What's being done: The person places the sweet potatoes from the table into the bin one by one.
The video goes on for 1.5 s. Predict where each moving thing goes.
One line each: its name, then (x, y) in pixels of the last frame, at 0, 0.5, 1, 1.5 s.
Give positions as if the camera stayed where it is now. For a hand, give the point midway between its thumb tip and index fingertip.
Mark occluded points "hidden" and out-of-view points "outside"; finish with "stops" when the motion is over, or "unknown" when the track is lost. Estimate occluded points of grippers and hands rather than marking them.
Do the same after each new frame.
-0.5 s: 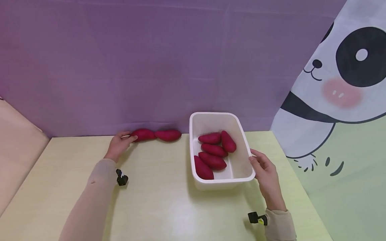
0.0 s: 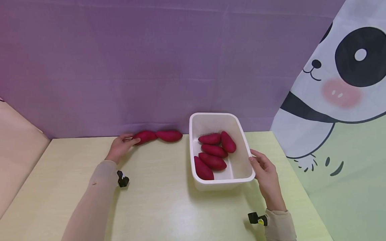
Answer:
long red sweet potato: (144, 137) (144, 137) (147, 131) (176, 116)
left hand: (133, 136) (133, 138) (136, 132) (163, 117)

